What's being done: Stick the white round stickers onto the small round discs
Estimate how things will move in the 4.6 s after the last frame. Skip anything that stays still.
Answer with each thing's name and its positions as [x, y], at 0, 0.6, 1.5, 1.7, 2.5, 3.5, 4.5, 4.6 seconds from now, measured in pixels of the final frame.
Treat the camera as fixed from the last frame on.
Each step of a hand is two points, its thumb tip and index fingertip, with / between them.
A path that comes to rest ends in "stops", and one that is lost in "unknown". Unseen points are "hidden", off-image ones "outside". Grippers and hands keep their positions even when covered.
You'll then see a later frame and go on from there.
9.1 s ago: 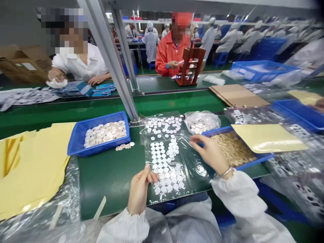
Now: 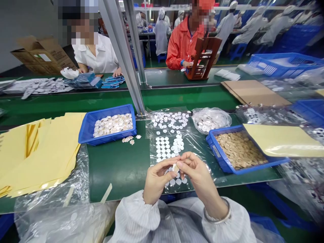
small round disc: [176, 168] [172, 169] [175, 172] [176, 171] [179, 172] [181, 178] [178, 174] [178, 174]
left hand: [178, 172]/[177, 163] [177, 176]/[174, 165] [181, 179]/[176, 168] [181, 178]/[177, 168] [185, 181]/[181, 169] [187, 187]/[181, 174] [184, 181]/[180, 170] [185, 182]/[180, 170]
right hand: [177, 161]/[181, 161] [178, 168]/[175, 169] [181, 169]/[180, 171] [181, 170]/[181, 173] [185, 169]/[185, 173] [183, 173]/[182, 172] [183, 172]/[182, 174] [184, 172]/[183, 175]

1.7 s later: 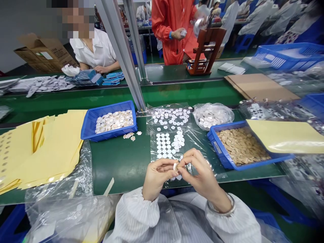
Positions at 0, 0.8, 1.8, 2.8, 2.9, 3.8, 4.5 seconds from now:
small round disc: [175, 167] [178, 168] [179, 173] [176, 169] [177, 169] [180, 172] [180, 171]
left hand: [180, 173]/[176, 163] [184, 176]/[180, 165] [186, 181]/[180, 169] [183, 176]/[178, 166] [183, 177]/[179, 166] [187, 183]/[182, 169] [186, 178]/[182, 167]
right hand: [180, 166]/[180, 168] [184, 165]/[184, 168] [182, 168]/[180, 167] [182, 167]/[181, 170] [182, 167]/[181, 171] [186, 168]/[185, 172] [187, 168]/[187, 171]

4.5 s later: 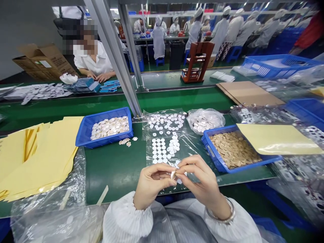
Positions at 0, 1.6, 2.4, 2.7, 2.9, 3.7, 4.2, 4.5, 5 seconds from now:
small round disc: [173, 175] hidden [165, 163] [163, 158] [165, 152] [167, 155] [167, 160] [168, 163] [159, 166]
white round sticker: hidden hidden hidden hidden [177, 173] [171, 174] [177, 164] [179, 164] [174, 142]
right hand: [180, 172]/[179, 174] [224, 158]/[223, 157] [178, 161]/[176, 160] [176, 161]/[173, 159] [168, 169]/[166, 171] [173, 178]/[171, 172] [178, 168]/[180, 162] [179, 168]/[180, 161] [174, 145]/[176, 142]

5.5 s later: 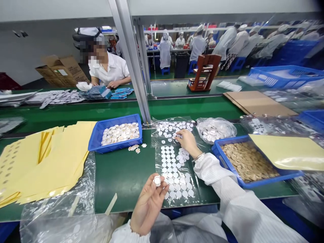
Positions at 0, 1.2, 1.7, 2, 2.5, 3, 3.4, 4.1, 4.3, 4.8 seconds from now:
small round disc: [157, 181] hidden hidden hidden [220, 126] [202, 128] [185, 130] [189, 153] [193, 166] [194, 172]
white round sticker: hidden hidden hidden hidden [221, 153] [212, 157] [191, 159] [212, 162] [201, 170] [196, 172]
right hand: [177, 136]/[176, 135] [204, 116]/[200, 117] [166, 163]/[166, 163] unknown

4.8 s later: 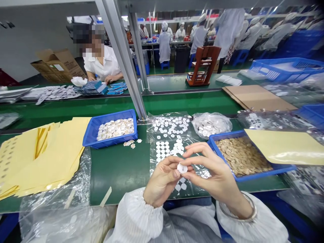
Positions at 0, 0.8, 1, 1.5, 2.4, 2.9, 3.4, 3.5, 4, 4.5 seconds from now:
small round disc: [181, 167] [181, 167] [182, 164] [182, 161] hidden hidden hidden hidden hidden hidden
white round sticker: [183, 168] [181, 166] [182, 164] [182, 161] hidden hidden hidden hidden hidden hidden
small round disc: hidden hidden hidden hidden hidden hidden [153, 159] [163, 160] [170, 165] [171, 165]
left hand: [181, 171]/[183, 163] [181, 167]/[184, 160] [181, 162]/[187, 158] [184, 158]/[183, 156] [137, 153]/[139, 152] [135, 147]/[133, 147] [155, 154]/[152, 156] [163, 157]/[160, 156] [171, 167]/[170, 164] [171, 169]/[172, 162]
right hand: [184, 170]/[180, 166] [180, 170]/[177, 161] [182, 166]/[178, 159] [180, 163]/[177, 156] [184, 159]/[183, 157] [186, 163]/[185, 161] [165, 165]/[163, 160] [164, 164]/[162, 159] [172, 164]/[168, 161] [175, 168]/[173, 168]

